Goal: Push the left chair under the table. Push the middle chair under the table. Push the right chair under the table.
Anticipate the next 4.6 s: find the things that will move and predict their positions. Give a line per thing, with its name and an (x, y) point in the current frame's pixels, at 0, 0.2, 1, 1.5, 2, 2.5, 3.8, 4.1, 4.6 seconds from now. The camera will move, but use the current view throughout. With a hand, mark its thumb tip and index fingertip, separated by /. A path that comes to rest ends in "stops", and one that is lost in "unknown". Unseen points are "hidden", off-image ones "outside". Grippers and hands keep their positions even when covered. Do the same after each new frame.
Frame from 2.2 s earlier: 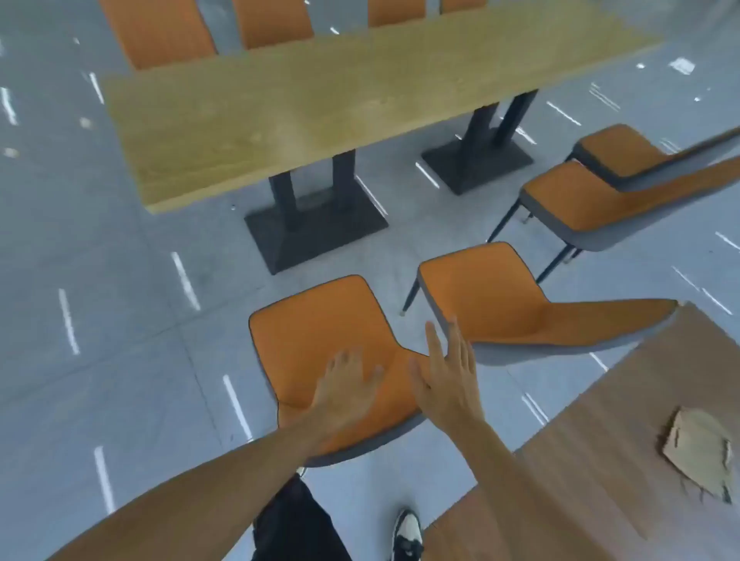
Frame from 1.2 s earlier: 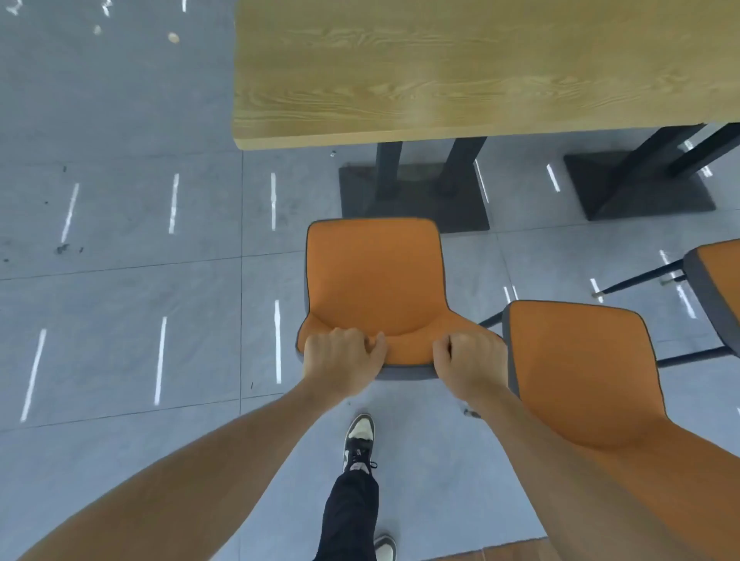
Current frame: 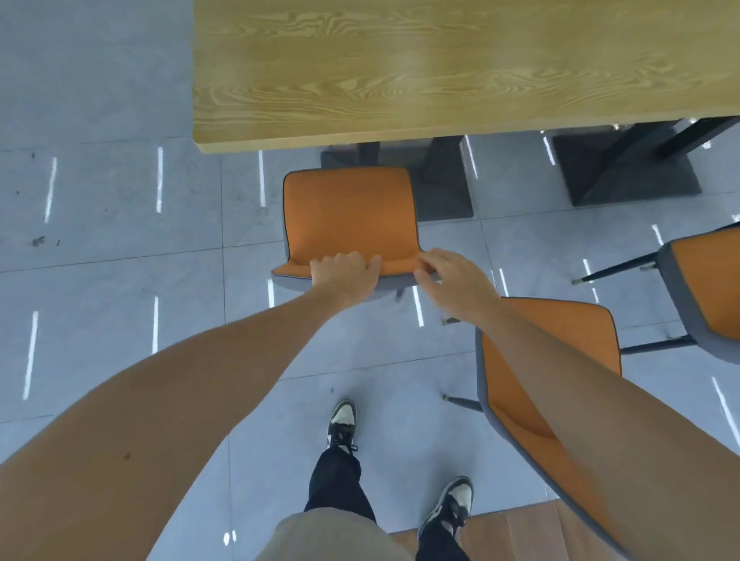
orange chair with grey back: (350, 235) (353, 240) (370, 246) stops
orange chair with grey back: (549, 387) (549, 387) (567, 402) (554, 369) (504, 268) (492, 234) (458, 219) stops
left hand: (372, 256)/(355, 286) (445, 278)/(424, 284) (726, 542)/(685, 552) (681, 477)/(651, 510) (598, 293)/(578, 327) (587, 229)/(565, 262) outside/(685, 281) outside outside
right hand: (420, 269)/(421, 273) (494, 294)/(496, 265) outside outside (660, 300)/(682, 320) (639, 234)/(658, 249) outside outside outside

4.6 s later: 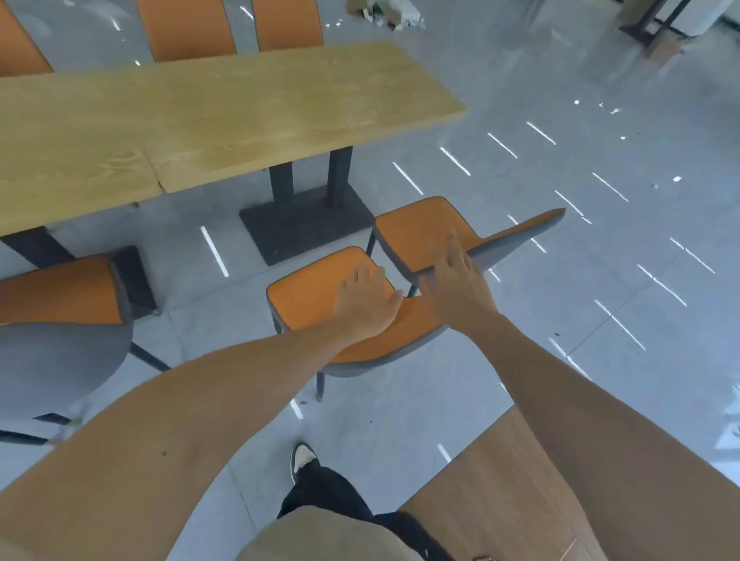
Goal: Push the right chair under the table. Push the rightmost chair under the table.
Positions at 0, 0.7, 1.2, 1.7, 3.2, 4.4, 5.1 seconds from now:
orange chair with grey back: (341, 312) (351, 315) (343, 289) (320, 245) (313, 236) stops
orange chair with grey back: (445, 237) (445, 237) (445, 237) (445, 237) (445, 237) (425, 238) (404, 223)
left hand: (399, 287)/(378, 273) (418, 321)/(414, 351) (378, 282)/(375, 305) (339, 219)/(333, 242) (496, 191)/(478, 196) (484, 196)/(483, 211) (457, 172)/(450, 189)
right hand: (427, 279)/(433, 245) (447, 302)/(463, 309) (420, 264)/(436, 272) (380, 211)/(391, 219) (531, 186)/(530, 199) (511, 191)/(522, 197) (482, 169)/(491, 174)

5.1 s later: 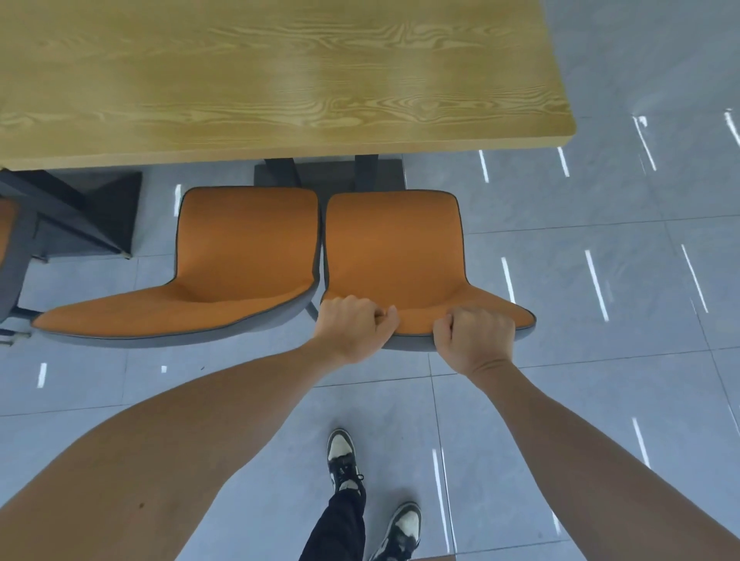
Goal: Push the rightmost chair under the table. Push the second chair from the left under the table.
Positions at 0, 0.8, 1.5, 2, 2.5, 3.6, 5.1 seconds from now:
orange chair with grey back: (401, 272) (400, 254) (395, 268) stops
left hand: (390, 305)/(360, 331) (393, 283)/(372, 309) (568, 237)/(558, 246) (696, 56)/(656, 55) outside outside outside
right hand: (454, 314)/(463, 337) (454, 288)/(466, 310) (647, 261)/(625, 244) outside outside outside outside

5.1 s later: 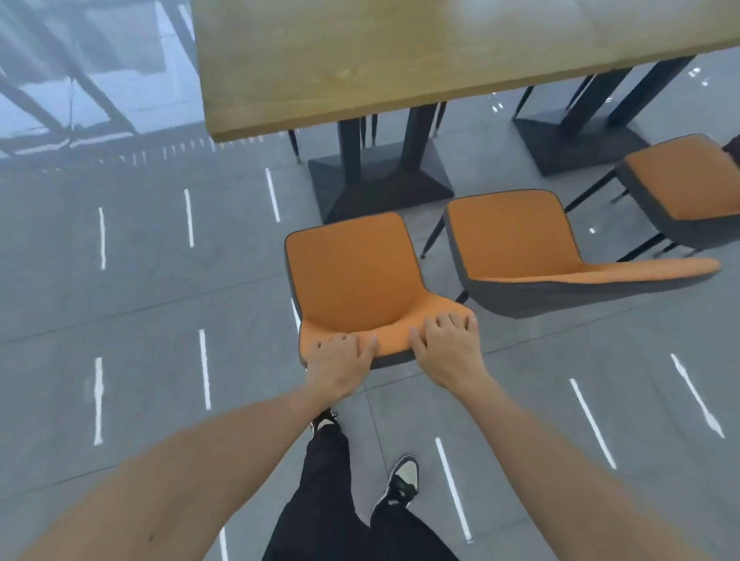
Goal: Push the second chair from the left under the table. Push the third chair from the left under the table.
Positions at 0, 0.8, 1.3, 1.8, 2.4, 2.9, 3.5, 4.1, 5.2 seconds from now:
orange chair with grey back: (361, 291) (358, 248) (356, 207) (352, 200) (357, 207) stops
orange chair with grey back: (526, 257) (526, 257) (526, 257) (526, 257) (538, 248) (532, 250) (478, 194) (471, 194) (436, 192)
left hand: (370, 339)/(358, 359) (358, 255)/(338, 284) (360, 198)/(346, 226) (351, 194)/(343, 214) (614, 256)/(577, 263) (600, 247)/(573, 280) (515, 164)/(510, 192) (526, 148)/(510, 180) (674, 132)/(622, 150)
right hand: (418, 333)/(436, 349) (409, 251)/(418, 268) (406, 193)/(414, 208) (412, 192)/(411, 189) (645, 257)/(632, 262) (648, 248)/(659, 267) (566, 164)/(576, 181) (568, 148)/(578, 163) (727, 164)/(714, 151)

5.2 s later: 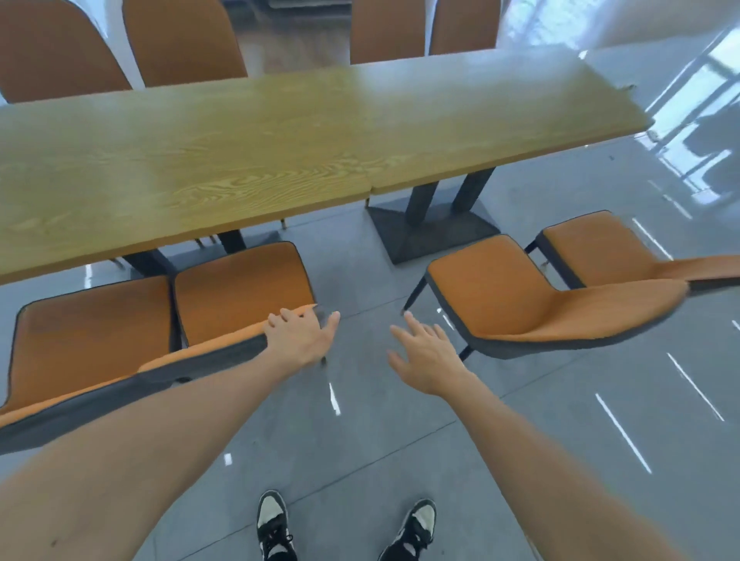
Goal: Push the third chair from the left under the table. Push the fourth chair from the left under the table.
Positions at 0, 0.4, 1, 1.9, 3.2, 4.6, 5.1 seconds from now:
orange chair with grey back: (526, 301) (526, 301) (500, 305) (487, 270) (485, 242) (505, 239) (505, 239)
orange chair with grey back: (619, 252) (619, 252) (619, 252) (619, 252) (619, 252) (603, 237) (582, 219)
left hand: (335, 314)/(305, 324) (555, 307)/(518, 306) (628, 297)/(597, 315) (589, 247)/(581, 276) (659, 217)/(620, 214) (704, 222)/(712, 239) (675, 191)/(675, 208)
right hand: (392, 350)/(394, 325) (597, 328)/(593, 305) (648, 298)/(640, 302) (604, 245)/(621, 257) (696, 219)/(679, 217) (731, 223)/(739, 237) (695, 195)/(703, 206)

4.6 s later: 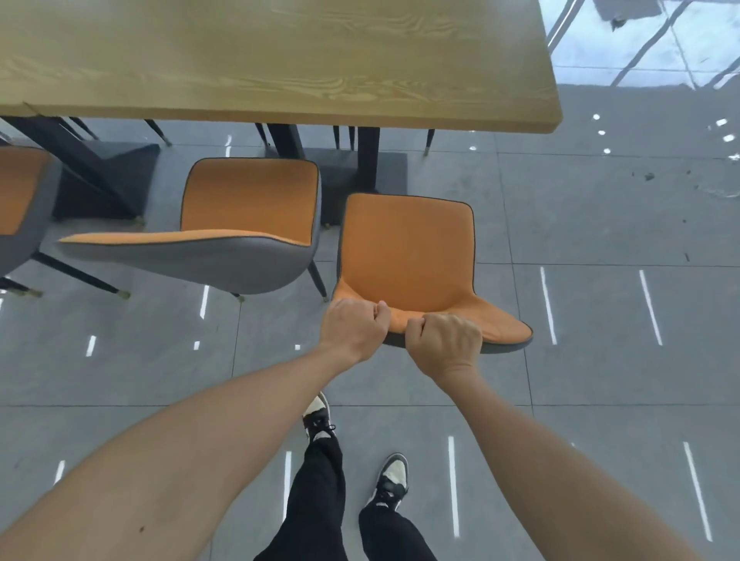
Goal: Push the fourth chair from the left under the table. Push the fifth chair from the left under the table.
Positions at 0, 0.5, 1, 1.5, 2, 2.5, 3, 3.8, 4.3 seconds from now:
orange chair with grey back: (237, 229) (237, 229) (232, 215) (229, 219) (225, 218) (216, 213) (215, 213) (203, 204) (201, 201)
orange chair with grey back: (413, 272) (401, 225) (403, 225) (392, 226) (369, 227) (363, 226) (360, 221) (342, 211) (340, 208)
left hand: (379, 300)/(369, 331) (374, 234)/(358, 262) (306, 234)/(287, 221) (228, 251)/(238, 246) (227, 252)/(239, 251) (225, 250)/(233, 249) (228, 250)/(240, 247) (264, 237)/(239, 249) (262, 238)/(246, 244)
right hand: (425, 319)/(430, 347) (418, 253)/(422, 275) (395, 245)/(414, 267) (349, 264)/(346, 256) (324, 266)/(322, 265) (330, 276)/(328, 273) (333, 271)/(331, 270) (302, 242)/(325, 269) (303, 241)/(326, 269)

